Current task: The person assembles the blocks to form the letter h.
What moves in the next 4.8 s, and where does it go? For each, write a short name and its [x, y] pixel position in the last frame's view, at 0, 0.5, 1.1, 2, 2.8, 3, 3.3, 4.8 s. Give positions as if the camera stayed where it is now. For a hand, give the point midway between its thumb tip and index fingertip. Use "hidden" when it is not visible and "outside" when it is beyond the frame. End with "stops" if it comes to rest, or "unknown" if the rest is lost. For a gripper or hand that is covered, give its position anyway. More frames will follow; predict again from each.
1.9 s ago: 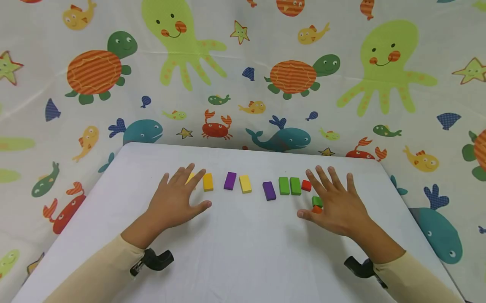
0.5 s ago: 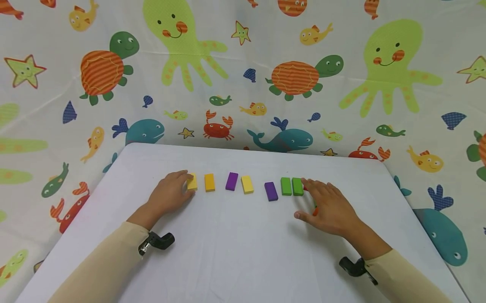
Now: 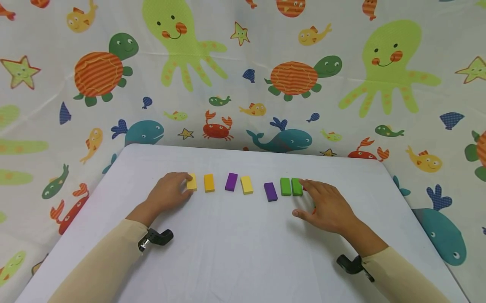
pale yellow rectangular block: [191, 183] [193, 183] [203, 185] [216, 202] [225, 222] [225, 227] [227, 234] [227, 242]
left hand: [185, 186] [187, 187] [197, 192] [211, 210] [220, 230] [220, 235] [221, 243] [220, 251]
right hand: [293, 197] [291, 198] [288, 197] [283, 194] [278, 194] unknown

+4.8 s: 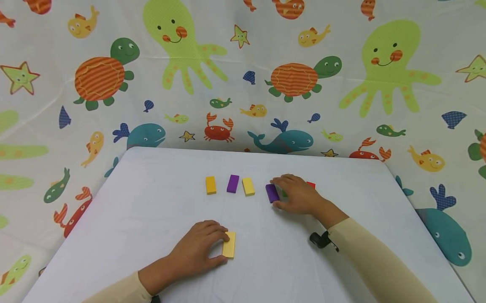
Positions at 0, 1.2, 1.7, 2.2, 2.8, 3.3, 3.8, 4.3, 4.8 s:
dark purple rectangular block: [272, 194] [272, 192] [269, 192] [264, 194] [256, 199] [251, 201] [247, 204] [242, 206] [239, 211]
right hand: [268, 194] [268, 195] [265, 196] [259, 198] [252, 203] [246, 206] [242, 207] [238, 210] [234, 214]

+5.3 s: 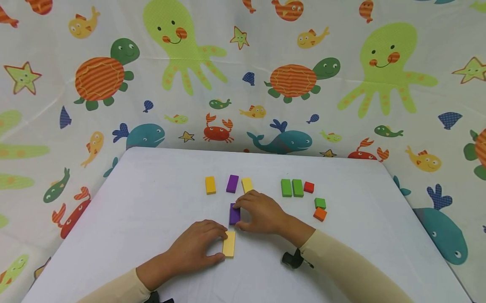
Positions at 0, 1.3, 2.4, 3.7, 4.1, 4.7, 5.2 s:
right hand: [230, 218] [228, 223] [229, 217] [243, 190] [244, 189] [244, 192] [241, 196]

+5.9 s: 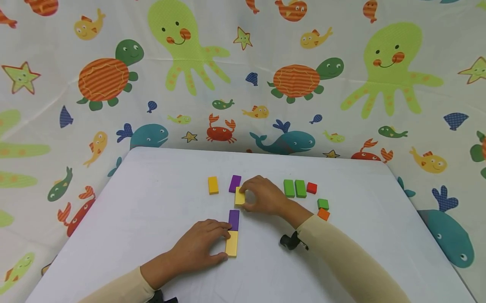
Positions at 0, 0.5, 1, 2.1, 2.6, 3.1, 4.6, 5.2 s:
right hand: [236, 201] [234, 202] [233, 205] [232, 206] [234, 196] [232, 186] stops

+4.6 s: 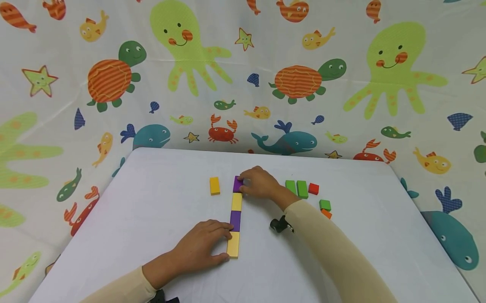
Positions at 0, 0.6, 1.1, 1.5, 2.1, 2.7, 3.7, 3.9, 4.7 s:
right hand: [234, 185] [234, 187] [233, 190] [234, 188] [252, 190] [268, 194] [295, 198] [298, 197] [299, 191]

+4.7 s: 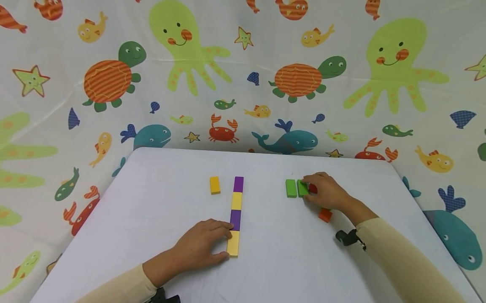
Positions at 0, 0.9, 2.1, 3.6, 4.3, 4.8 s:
green rectangular block: [302, 188] [300, 195] [288, 222] [276, 242] stops
right hand: [300, 190] [298, 198] [286, 227] [274, 248] stops

